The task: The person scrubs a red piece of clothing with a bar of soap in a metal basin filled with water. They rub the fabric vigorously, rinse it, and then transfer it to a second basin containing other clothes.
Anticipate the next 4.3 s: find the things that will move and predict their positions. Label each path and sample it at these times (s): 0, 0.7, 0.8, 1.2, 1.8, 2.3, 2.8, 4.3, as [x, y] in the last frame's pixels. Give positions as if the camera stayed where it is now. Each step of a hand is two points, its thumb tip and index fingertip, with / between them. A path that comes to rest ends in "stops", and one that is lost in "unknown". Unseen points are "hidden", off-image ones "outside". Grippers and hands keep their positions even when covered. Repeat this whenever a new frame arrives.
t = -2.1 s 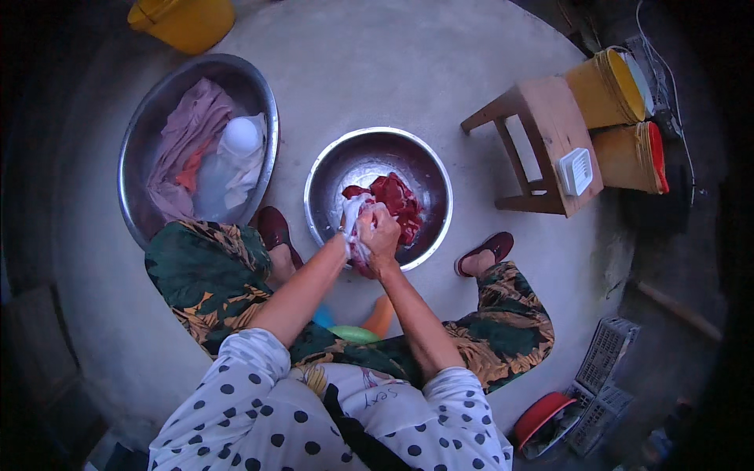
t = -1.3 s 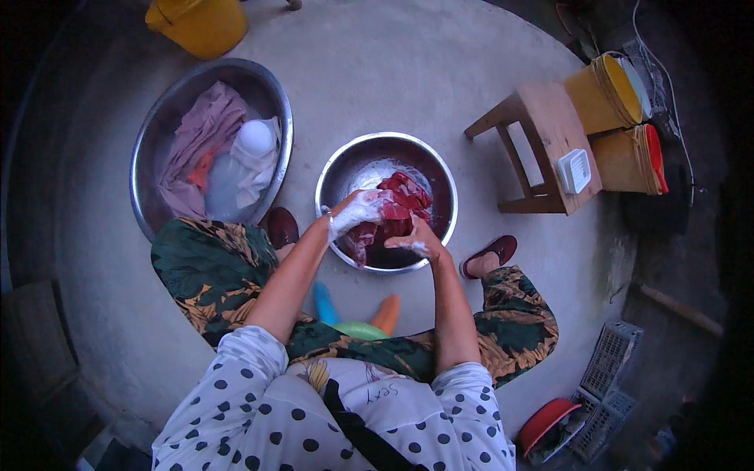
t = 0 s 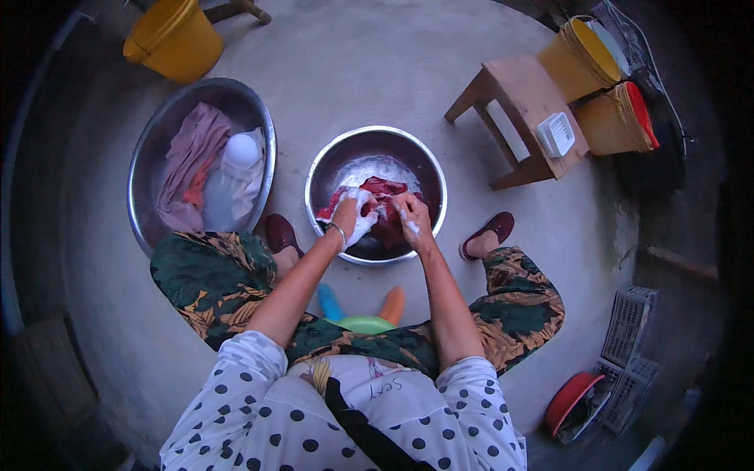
red garment: [379, 210] [382, 214] [387, 213] [391, 211] [389, 198] [384, 181] [377, 186] [368, 202]
left hand: [372, 212]/[370, 202] [375, 192]/[375, 182] [376, 194]/[370, 188] [392, 179]/[384, 184] [381, 176]/[378, 175] [346, 183]/[350, 181] [347, 187]/[353, 186] [320, 193]/[332, 189]
right hand: [395, 203]/[394, 205] [409, 189]/[409, 199] [417, 183]/[414, 192] [402, 213]/[401, 204] [373, 231]/[367, 224] [367, 222]/[369, 209] [391, 218]/[386, 200] [392, 221]/[390, 212]

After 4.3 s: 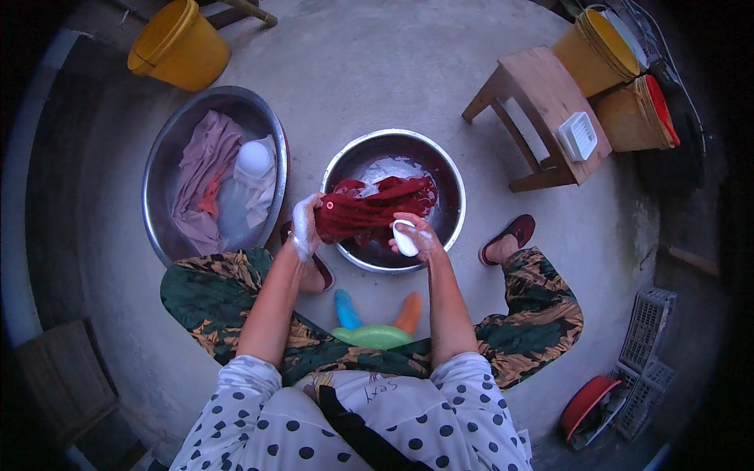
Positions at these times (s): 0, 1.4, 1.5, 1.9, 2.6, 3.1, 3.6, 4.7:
red garment: [371, 208] [378, 210] [376, 214] [373, 206] [363, 211] [357, 216] [370, 209] [368, 198]
white bar of soap: [404, 239] [427, 190] [427, 193] [358, 227] [387, 221] [387, 210] [410, 197] [386, 228]
left hand: [321, 202]/[333, 197] [378, 237]/[375, 223] [356, 238]/[357, 229] [340, 241]/[345, 229] [344, 209]/[360, 207] [343, 200]/[353, 198] [358, 224]/[353, 218] [357, 221]/[361, 206]
right hand: [398, 226]/[395, 217] [422, 172]/[430, 163] [424, 177]/[433, 171] [352, 224]/[356, 210] [381, 219]/[385, 207] [376, 203]/[385, 176] [402, 184]/[411, 174] [371, 229]/[362, 210]

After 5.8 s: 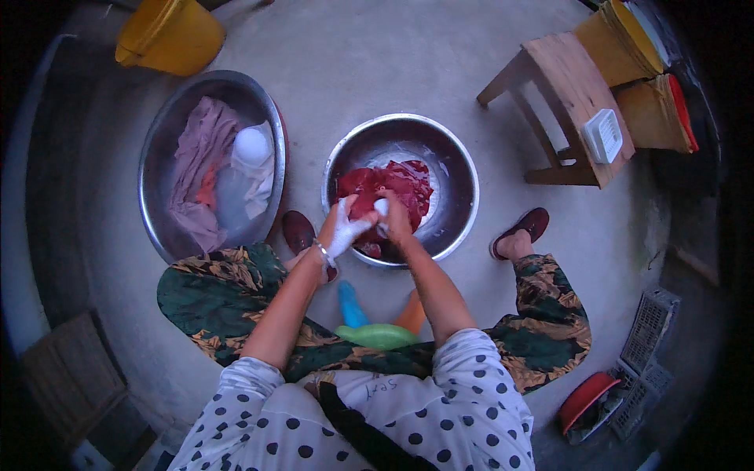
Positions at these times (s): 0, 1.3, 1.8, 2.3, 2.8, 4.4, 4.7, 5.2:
red garment: [383, 191] [381, 202] [383, 211] [391, 199] [387, 206] [403, 206] [395, 200] [390, 202]
white bar of soap: [382, 211] [404, 214] [362, 194] stops
left hand: [367, 213]/[361, 201] [361, 240]/[359, 228] [361, 217]/[365, 204] [379, 204]/[390, 217] [406, 229]/[397, 233] [382, 200]/[386, 188] [389, 196]/[396, 202] [423, 231]/[416, 235]
right hand: [376, 210]/[381, 193] [400, 204]/[408, 194] [386, 236]/[385, 228] [383, 210]/[383, 220] [403, 200]/[404, 203] [451, 205]/[449, 192] [371, 220]/[379, 222] [415, 194]/[421, 205]

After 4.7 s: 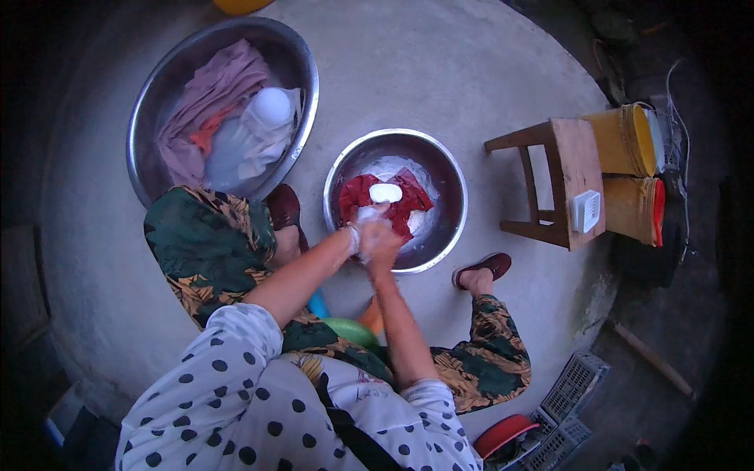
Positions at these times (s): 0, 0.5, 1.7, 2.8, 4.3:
left hand: [385, 207]/[388, 214] [407, 247]/[398, 249] [404, 220]/[408, 228] [396, 228]/[397, 232] [387, 231]/[387, 236]
right hand: [367, 222]/[372, 226] [411, 213]/[412, 224] [406, 216]/[400, 229] [400, 222]/[402, 227] [409, 218]/[404, 229]

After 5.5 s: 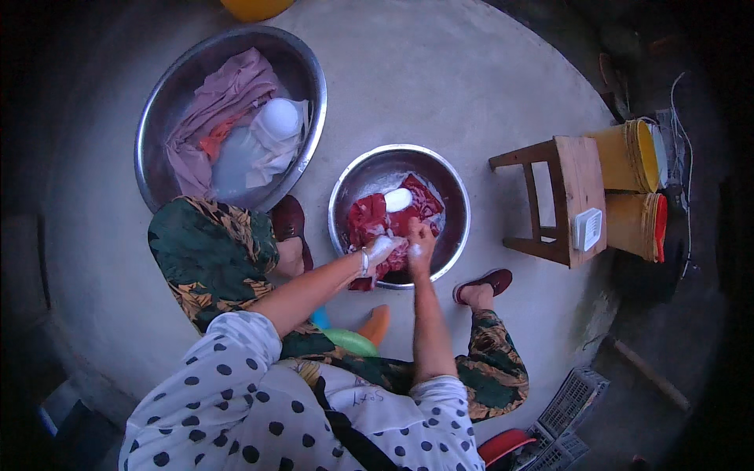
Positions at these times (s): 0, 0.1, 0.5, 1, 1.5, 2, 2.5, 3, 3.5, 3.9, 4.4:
red garment: [389, 226] [393, 234] [403, 234] [391, 223] [394, 228] [401, 230] [402, 221] [382, 235] [383, 236] [389, 236] [399, 240]
white bar of soap: [397, 200] [397, 200] [397, 200] [397, 200] [397, 200] [397, 200] [397, 200] [397, 200] [389, 201] [406, 209] [435, 223]
left hand: [401, 235]/[404, 240] [400, 235]/[394, 235] [395, 223]/[393, 214] [376, 233]/[375, 236] [396, 238]/[398, 243] [402, 249]/[403, 235] [381, 226]/[385, 230] [390, 265]/[384, 271] [385, 279]/[376, 280] [386, 271]/[375, 272] [393, 230]/[386, 206]
right hand: [413, 221]/[407, 233] [399, 245]/[401, 244] [436, 235]/[443, 223] [355, 237]/[359, 233] [401, 234]/[403, 239] [406, 253]/[410, 237] [383, 230]/[382, 235] [406, 219]/[404, 211] [384, 210]/[385, 207] [407, 203]/[410, 198] [419, 222]/[418, 218]

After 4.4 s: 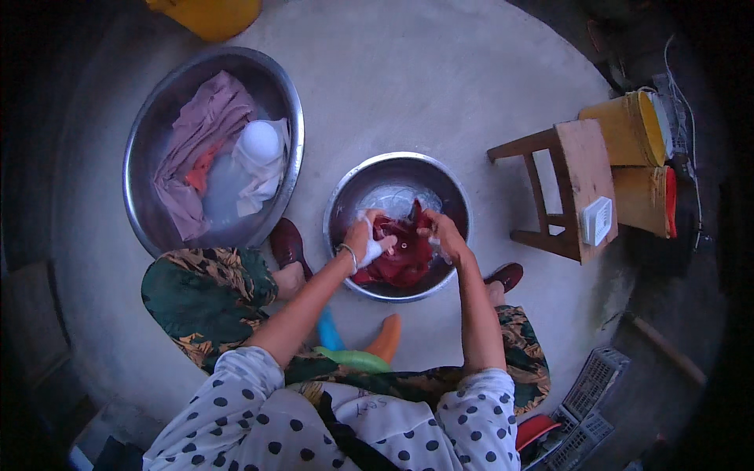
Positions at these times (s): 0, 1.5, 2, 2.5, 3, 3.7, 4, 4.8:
red garment: [401, 250] [382, 246] [389, 247] [387, 249] [385, 253] [387, 244] [389, 245] [394, 252]
white bar of soap: [434, 239] [395, 326] [406, 341] hidden hidden [396, 331] [403, 324] [435, 314]
left hand: [393, 241]/[383, 216] [382, 257]/[401, 259] [396, 263]/[407, 257] [380, 262]/[403, 262] [396, 270]/[408, 254] [383, 247]/[394, 242] [389, 252]/[396, 246] [381, 243]/[381, 234]
right hand: [420, 227]/[418, 223] [413, 234]/[400, 237] [421, 247]/[425, 235] [382, 259]/[394, 244] [421, 243]/[428, 235] [401, 254]/[413, 236] [410, 253]/[417, 238] [423, 261]/[429, 239]

